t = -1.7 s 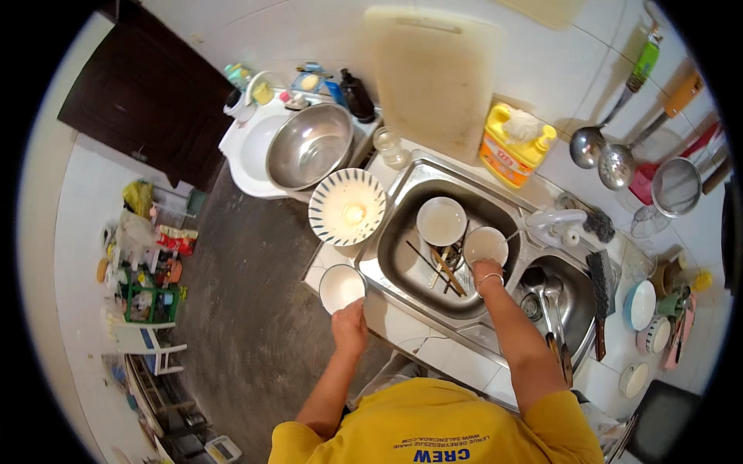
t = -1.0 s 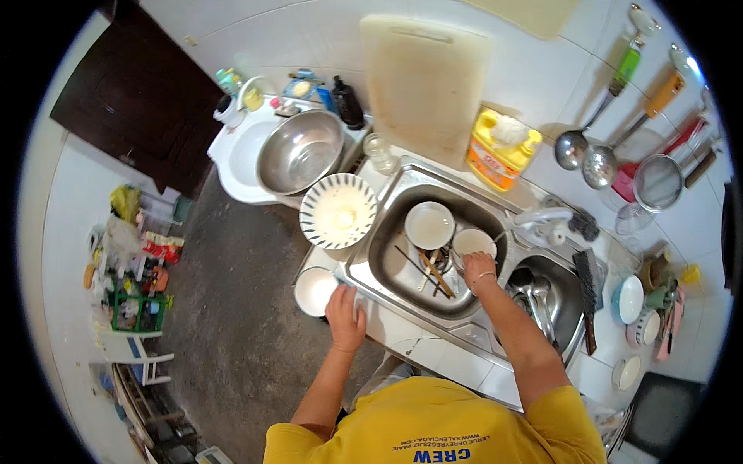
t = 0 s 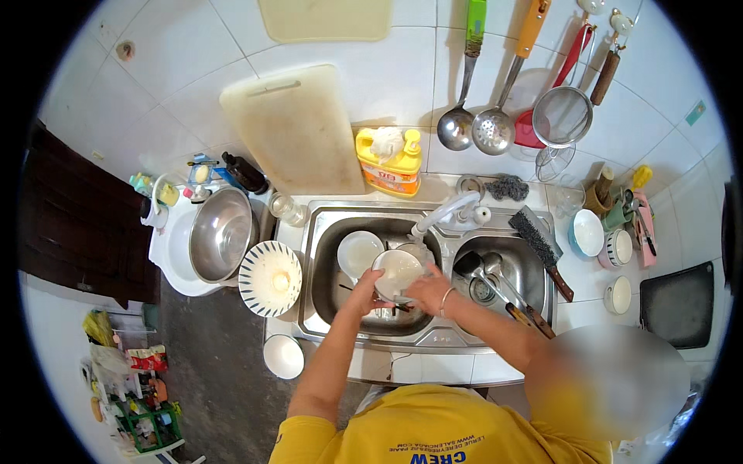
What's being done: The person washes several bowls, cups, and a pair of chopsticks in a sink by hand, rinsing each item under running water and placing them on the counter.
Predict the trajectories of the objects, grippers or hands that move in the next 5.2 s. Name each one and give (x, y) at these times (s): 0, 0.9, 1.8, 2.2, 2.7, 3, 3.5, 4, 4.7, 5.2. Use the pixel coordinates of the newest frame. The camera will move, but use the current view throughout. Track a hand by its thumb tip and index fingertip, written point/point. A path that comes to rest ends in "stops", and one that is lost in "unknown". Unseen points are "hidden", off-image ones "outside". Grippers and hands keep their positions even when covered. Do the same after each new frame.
white bowl with floral print: (397, 275) (398, 263) (391, 269) (395, 270) (394, 260) (399, 269) (410, 259) (411, 263) (405, 259) (400, 263)
grey scouring cloth: (405, 296) hidden (382, 256) (393, 233) (393, 234) (393, 236) (424, 244) (418, 238) (410, 229) (432, 242)
left hand: (384, 270)/(384, 270) (380, 264)/(378, 257) (393, 264)/(397, 264) (390, 255)/(397, 254) (368, 268)/(374, 259) (377, 266)/(383, 261) (388, 247)/(393, 238) (384, 255)/(396, 252) (389, 258)/(393, 256) (376, 265)/(382, 259)
right hand: (412, 302)/(407, 293) (387, 293)/(395, 289) (393, 259)/(393, 244) (398, 253)/(395, 234) (417, 246)/(412, 236) (397, 250)/(393, 239) (426, 246)/(423, 246) (432, 230)/(427, 236) (406, 241)/(409, 229) (418, 249)/(418, 239)

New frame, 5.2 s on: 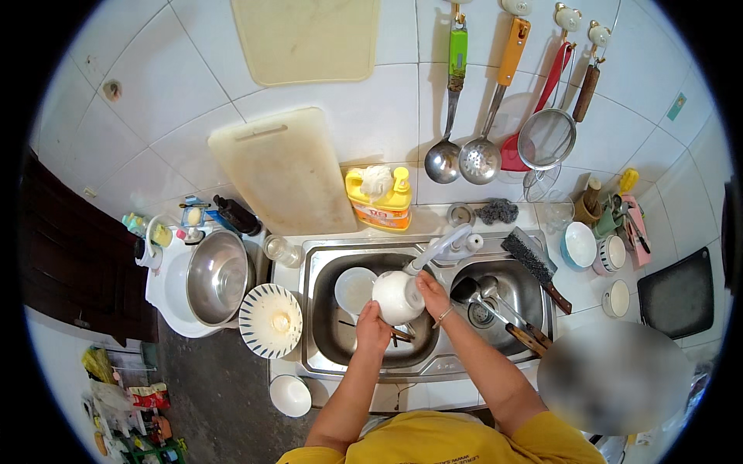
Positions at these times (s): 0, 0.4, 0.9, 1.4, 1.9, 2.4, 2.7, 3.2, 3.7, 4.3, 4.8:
white bowl with floral print: (398, 297) (401, 293) (409, 283) (398, 302) (402, 292) (383, 290) (365, 325) (283, 397) stops
cream bowl with brown markings: hidden hidden hidden hidden hidden (404, 301) (404, 301) (395, 300) (395, 300) (387, 313) (395, 316)
grey scouring cloth: (427, 274) (433, 297) (417, 306) (401, 315) (413, 301) (423, 289) (406, 298) hidden hidden hidden (416, 318)
left hand: (374, 301)/(380, 294) (371, 295)/(383, 286) (398, 288)/(392, 282) (381, 299)/(382, 292) (373, 297)/(385, 293) (365, 297)/(366, 287) (366, 340)/(360, 325) (313, 409)/(307, 398) (312, 410)/(305, 398) (387, 350)/(372, 333) (381, 295)/(380, 293)
right hand: (414, 282)/(413, 272) (423, 278)/(418, 273) (403, 318)/(399, 303) (411, 329)/(409, 322) (424, 264)/(409, 272) (422, 286)/(423, 280) (407, 299)/(405, 292) (414, 311)/(413, 308) (417, 310)/(417, 309) (409, 310)/(413, 304) (419, 329)/(411, 320)

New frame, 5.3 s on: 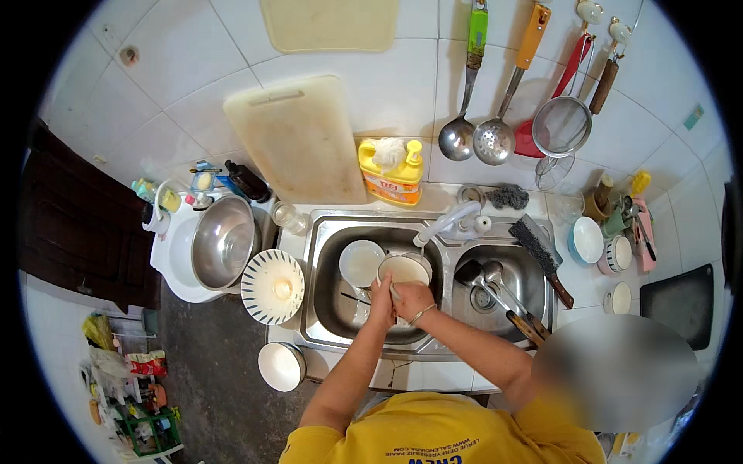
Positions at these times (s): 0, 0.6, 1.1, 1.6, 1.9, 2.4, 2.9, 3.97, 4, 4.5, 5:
cream bowl with brown markings: (403, 275) (397, 280) (411, 259) (405, 269) (386, 255) (385, 276) (409, 248) (404, 274) (403, 275) (413, 273) (419, 258)
grey scouring cloth: (394, 292) (409, 297) (407, 238) (396, 247) (408, 262) (398, 251) hidden (399, 251) (391, 254) (402, 246) hidden
left hand: (389, 274)/(385, 273) (374, 265)/(394, 272) (399, 265)/(401, 258) (398, 260)/(403, 258) (374, 267)/(382, 261) (390, 268)/(396, 265) (386, 258)/(398, 250) (378, 278)/(389, 268) (377, 276)/(388, 266) (394, 276)/(400, 271) (386, 265)/(397, 258)
right hand: (393, 300)/(396, 293) (403, 303)/(405, 295) (416, 252)/(411, 242) (404, 263)/(401, 249) (406, 285)/(411, 265) (400, 256)/(397, 245) (437, 234)/(424, 240) (411, 269)/(406, 253) (406, 271)/(398, 256) (409, 259)/(407, 245) (428, 240)/(418, 242)

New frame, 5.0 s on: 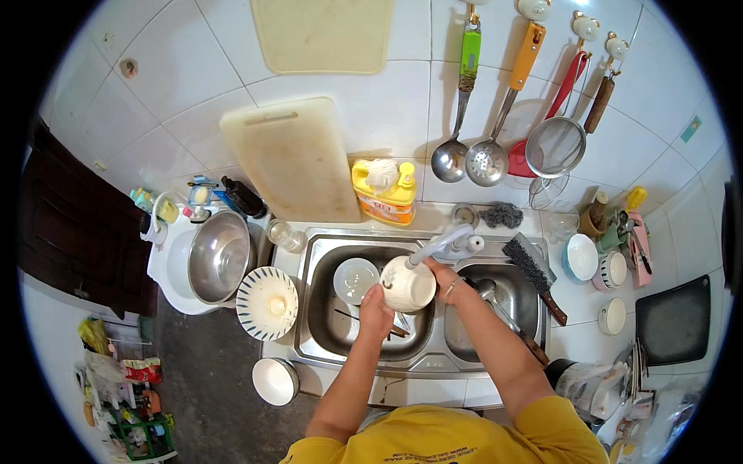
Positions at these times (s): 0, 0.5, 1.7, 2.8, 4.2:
cream bowl with brown markings: (407, 284) (403, 271) (403, 285) (406, 292) (318, 323)
grey scouring cloth: hidden hidden (433, 296) (395, 309) (402, 293)
left hand: (378, 285)/(389, 278) (379, 276)/(395, 272) (373, 283)/(388, 277) (391, 284)/(393, 276) (312, 334)/(291, 325)
right hand: (420, 261)/(412, 262) (423, 263)/(416, 259) (426, 274)/(416, 268) (409, 331)/(394, 311) (400, 294)/(402, 291)

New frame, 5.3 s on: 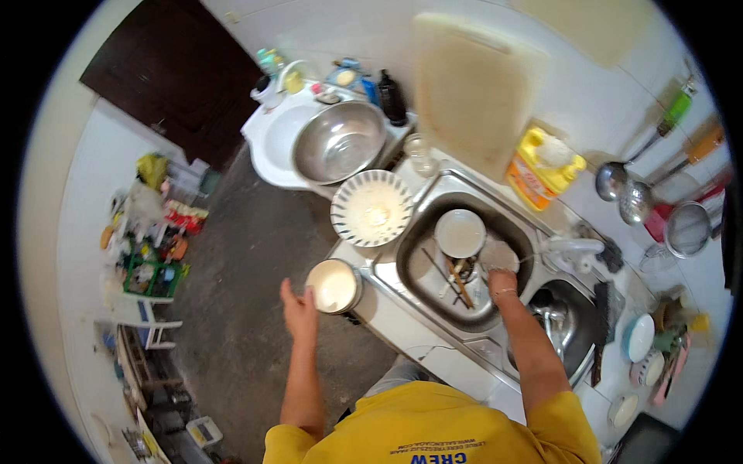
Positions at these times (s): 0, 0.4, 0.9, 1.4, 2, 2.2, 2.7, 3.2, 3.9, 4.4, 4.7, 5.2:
white bowl with dark lines: (498, 259) (494, 269) (497, 258) (507, 260) (497, 269) (514, 266) (503, 270) (514, 271) (511, 265) (500, 257) (500, 257) (501, 265)
grey scouring cloth: hidden hidden (486, 279) (485, 276) (493, 288) (500, 275) (515, 244) hidden hidden (505, 257) hidden hidden
left hand: (308, 290)/(290, 282) (451, 285)/(442, 261) (490, 256)/(485, 252) (492, 251)/(492, 249) (486, 242)/(499, 257) (492, 245)/(507, 253) (501, 260)/(504, 255) (509, 261)/(511, 261) (503, 253)/(506, 253) (488, 253)/(495, 249) (475, 252)/(484, 250) (471, 252)/(484, 247)
right hand: (492, 279)/(494, 278) (503, 265)/(505, 263) (497, 297)/(497, 284) (482, 286)/(486, 278) (496, 293)/(498, 288) (541, 254)/(531, 255) (515, 253)/(514, 241) (547, 245)/(556, 242) (535, 248)/(543, 243) (503, 281)/(510, 261) (525, 264)/(527, 253) (532, 257)/(521, 251)

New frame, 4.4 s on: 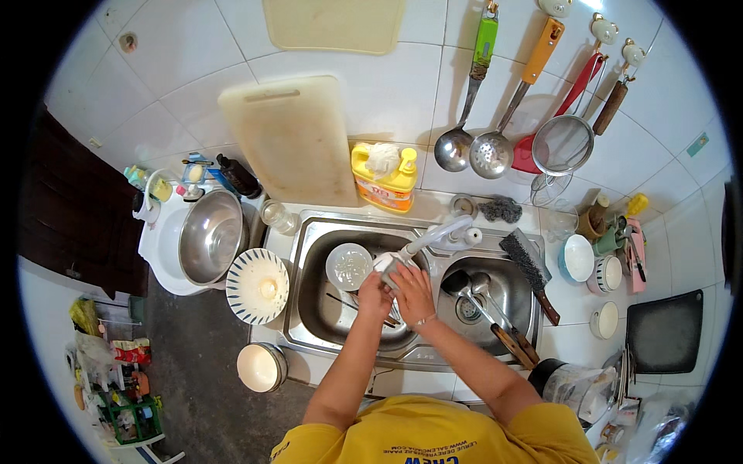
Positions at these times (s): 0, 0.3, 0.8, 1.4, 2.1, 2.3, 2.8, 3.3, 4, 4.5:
white bowl with dark lines: (390, 271) (392, 271) (395, 278) (409, 265) (400, 278) (398, 265) (401, 278) (391, 270) (321, 283) (248, 367)
grey scouring cloth: (392, 270) hidden hidden hidden hidden (429, 285) (399, 297) (424, 258) (376, 266) (360, 274)
left hand: (379, 273)/(384, 266) (366, 279)/(374, 272) (361, 281)/(371, 270) (390, 260)/(398, 257) (369, 277)/(377, 271) (372, 271)/(385, 259) (387, 273)/(393, 276) (382, 284)/(385, 281) (303, 304)/(288, 279) (250, 388)/(245, 378)
right hand: (403, 292)/(398, 272) (419, 264)/(418, 253) (420, 257)/(409, 256) (421, 259)/(419, 256) (402, 257)/(398, 246) (424, 264)/(421, 250) (416, 308)/(408, 304) (427, 269)/(429, 262) (375, 272)/(377, 259) (368, 287)/(365, 283)

